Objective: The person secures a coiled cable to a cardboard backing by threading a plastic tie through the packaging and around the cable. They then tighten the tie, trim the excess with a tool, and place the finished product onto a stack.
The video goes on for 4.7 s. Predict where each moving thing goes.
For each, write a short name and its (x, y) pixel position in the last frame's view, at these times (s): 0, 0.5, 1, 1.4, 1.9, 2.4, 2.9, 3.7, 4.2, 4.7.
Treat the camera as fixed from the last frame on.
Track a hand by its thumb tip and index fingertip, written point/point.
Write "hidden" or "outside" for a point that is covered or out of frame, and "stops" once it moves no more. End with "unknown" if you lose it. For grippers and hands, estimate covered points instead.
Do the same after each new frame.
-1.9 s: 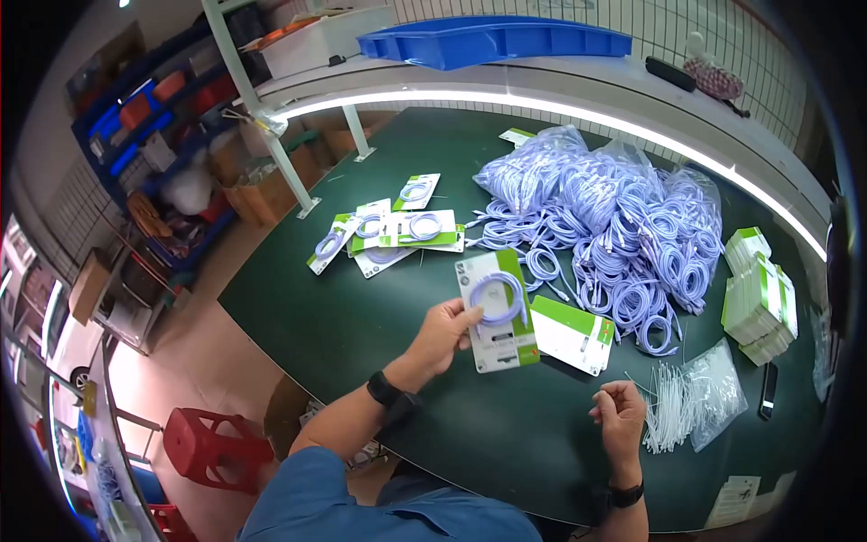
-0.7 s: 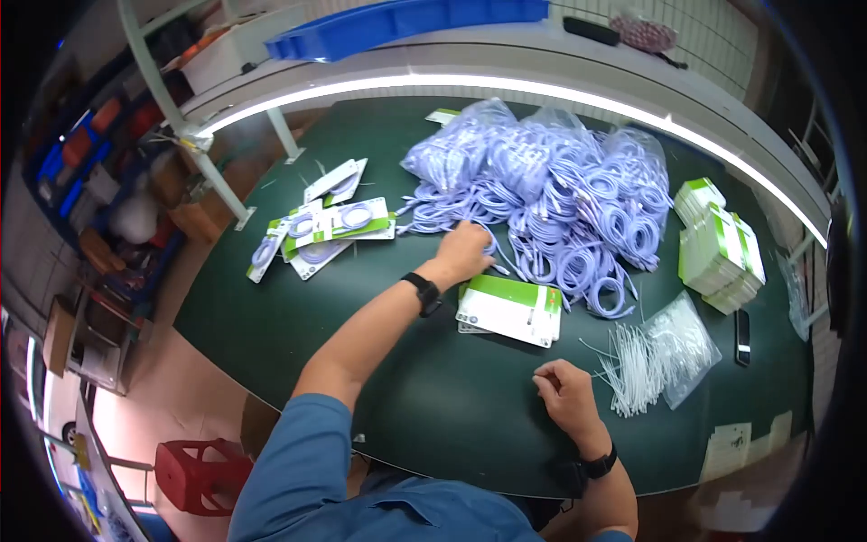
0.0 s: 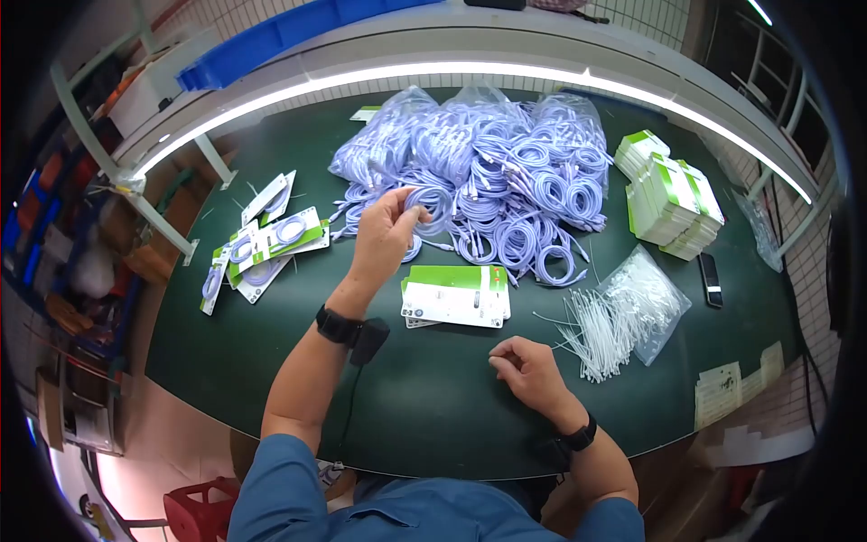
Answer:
coiled purple cable: (428, 210) (535, 333) (543, 328) (541, 316) (522, 295) (586, 325) (606, 327) (535, 313) (515, 326) (515, 327)
left hand: (418, 216)/(424, 204) (505, 334)/(499, 346) (509, 355)/(505, 305) (518, 365)/(527, 320) (466, 298)/(477, 279) (528, 325)/(543, 306) (513, 325)/(520, 304) (512, 310)/(519, 311) (512, 331)/(513, 294) (504, 333)/(512, 306)
right hand: (494, 360)/(496, 357) (536, 343)/(511, 339) (538, 348)/(519, 333) (547, 328)/(528, 319) (485, 358)/(499, 313) (568, 295)/(549, 315) (579, 300)/(567, 318) (532, 321)/(526, 304) (527, 328)/(511, 322) (507, 340)/(508, 317)

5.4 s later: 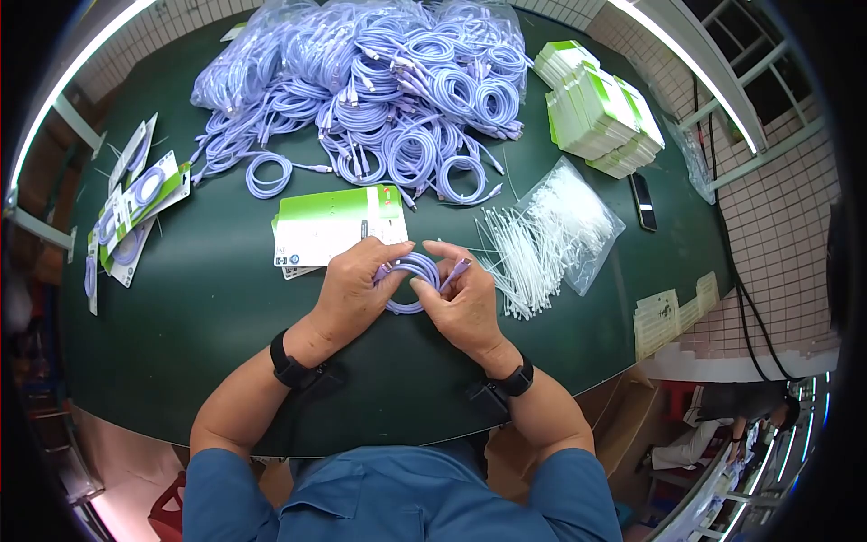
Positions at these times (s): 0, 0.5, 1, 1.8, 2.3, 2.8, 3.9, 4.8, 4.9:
coiled purple cable: (409, 283) (411, 290) (413, 291) (401, 283) (401, 290) (407, 288) (422, 315) (392, 316) (393, 316)
left hand: (401, 275)/(411, 245) (406, 278)/(417, 256) (412, 283)/(421, 259) (402, 266)/(409, 257) (411, 273)/(411, 267) (399, 268)/(409, 261) (414, 299)/(424, 293) (388, 305)/(390, 296) (387, 305)/(391, 296)
right hand: (418, 283)/(426, 251) (420, 281)/(425, 264) (419, 284)/(420, 267) (412, 283)/(427, 236) (427, 287)/(421, 266) (419, 290)/(413, 304) (411, 340)/(417, 340) (402, 313)/(405, 338) (404, 309)/(409, 334)

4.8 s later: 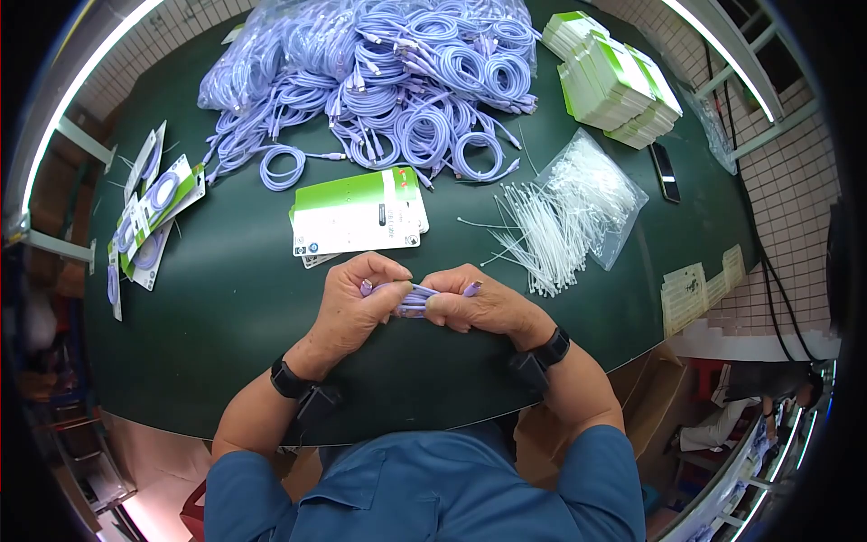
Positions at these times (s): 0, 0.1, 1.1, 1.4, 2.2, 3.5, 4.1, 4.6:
coiled purple cable: (413, 298) (414, 299) (419, 309) (419, 311) (444, 258) (424, 260) (458, 292) (436, 296)
left hand: (408, 287)/(410, 278) (407, 288)/(411, 278) (425, 312)/(429, 291) (415, 310)/(425, 288) (485, 327)/(483, 252) (443, 304)/(449, 296) (441, 315)/(460, 312) (417, 332)/(441, 326)
right hand: (423, 295)/(427, 320) (425, 290)/(431, 316) (418, 327)/(425, 329) (415, 337)/(423, 338) (455, 274)/(453, 293) (443, 298)/(437, 271) (467, 320)/(461, 292) (454, 339)/(448, 312)

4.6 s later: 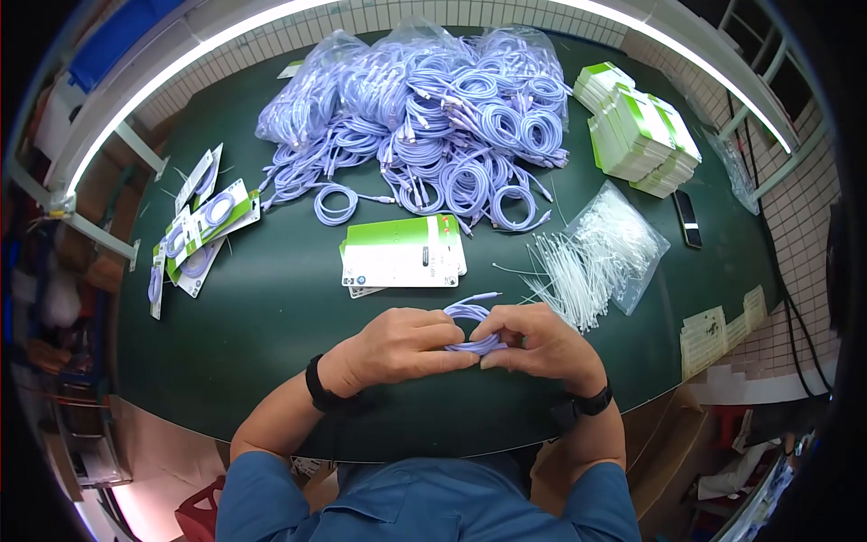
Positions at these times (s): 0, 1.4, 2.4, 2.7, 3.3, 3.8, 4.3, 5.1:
coiled purple cable: (470, 328) (501, 266) (480, 270) (483, 267) (455, 315) (460, 299) (442, 305) (441, 304)
green and white backing card: (400, 253) (410, 251) (472, 322) (440, 323) (443, 321) (450, 306) (432, 309) (435, 310)
left hand: (450, 359)/(472, 354) (407, 291)/(410, 238) (463, 327)/(465, 315) (448, 362)/(451, 340) (438, 340)/(450, 329) (451, 337)/(461, 318) (439, 306)/(439, 302) (430, 305)/(432, 293)
right hand: (483, 367)/(480, 342) (497, 299)/(500, 283) (477, 303)/(478, 289) (478, 300)/(481, 285) (470, 353)/(459, 339) (467, 339)/(460, 321) (443, 348)/(443, 326) (444, 347)/(451, 327)

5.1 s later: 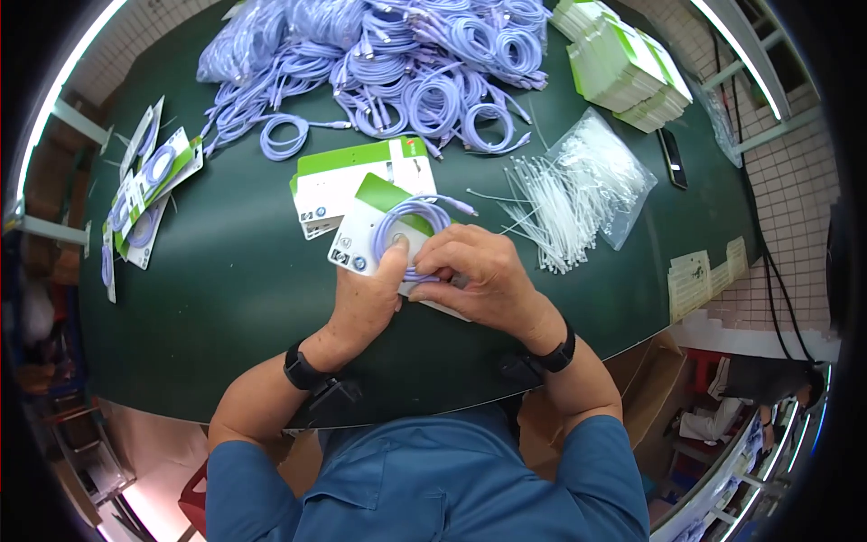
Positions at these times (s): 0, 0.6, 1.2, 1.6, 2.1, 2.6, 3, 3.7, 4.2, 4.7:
coiled purple cable: (410, 238) (356, 200) (397, 240) (475, 327) (519, 349) (518, 347) (518, 350) (518, 362) stops
green and white backing card: (404, 245) (370, 207) (396, 237) (447, 322) (460, 347) (458, 345) (457, 351) (454, 365) stops
white plastic zip tie: hidden (518, 228) (544, 206) (540, 207) (500, 220) (487, 215) (464, 221) (474, 307) (475, 290) (473, 293)
left hand: (398, 241)/(399, 226) (348, 200)/(349, 187) (375, 250)/(373, 229) (430, 316)/(453, 291) (439, 344)/(466, 328) (438, 340)/(472, 330) (433, 345)/(470, 334) (433, 357)/(466, 346) stops
right hand: (418, 290)/(426, 266) (526, 242)/(533, 238) (537, 189)/(542, 188) (540, 180)/(535, 167) (495, 214)/(492, 199) (483, 226)/(478, 220) (472, 234)/(466, 235) (448, 320)/(446, 312) (447, 306)/(450, 302) (450, 306)/(449, 303)

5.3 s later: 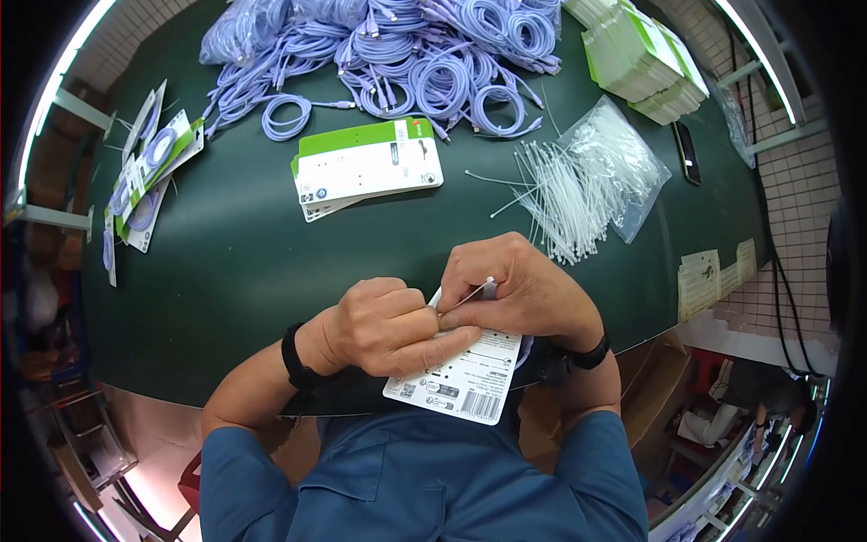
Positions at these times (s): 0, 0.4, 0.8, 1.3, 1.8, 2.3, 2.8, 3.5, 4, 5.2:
coiled purple cable: (524, 351) (517, 337) (431, 178) (442, 171) (440, 171) (440, 169) (450, 167) (466, 175) stops
green and white backing card: (458, 354) (455, 326) (434, 176) (445, 169) (443, 170) (446, 170) (453, 171) (458, 175) (466, 170) (462, 163)
white plastic zip tie: (466, 298) (459, 265) (431, 243) (439, 228) (432, 226) (431, 227) (447, 211) (454, 221) (462, 247) (443, 263)
left hand: (437, 339)/(471, 326) (448, 322)/(469, 303) (413, 181)/(406, 174) (430, 180)/(422, 167) (427, 180)/(417, 164) (431, 181)/(422, 164) (434, 183)/(430, 167) (444, 189)/(440, 180) stops
right hand: (452, 321)/(449, 310) (459, 262)/(456, 238) (463, 251)/(470, 249) (458, 235)/(456, 228) (438, 235)/(438, 227) (433, 237)/(437, 229) (442, 224)/(458, 219) (446, 221)/(466, 225) (449, 224)/(466, 231) (426, 267)/(441, 262)

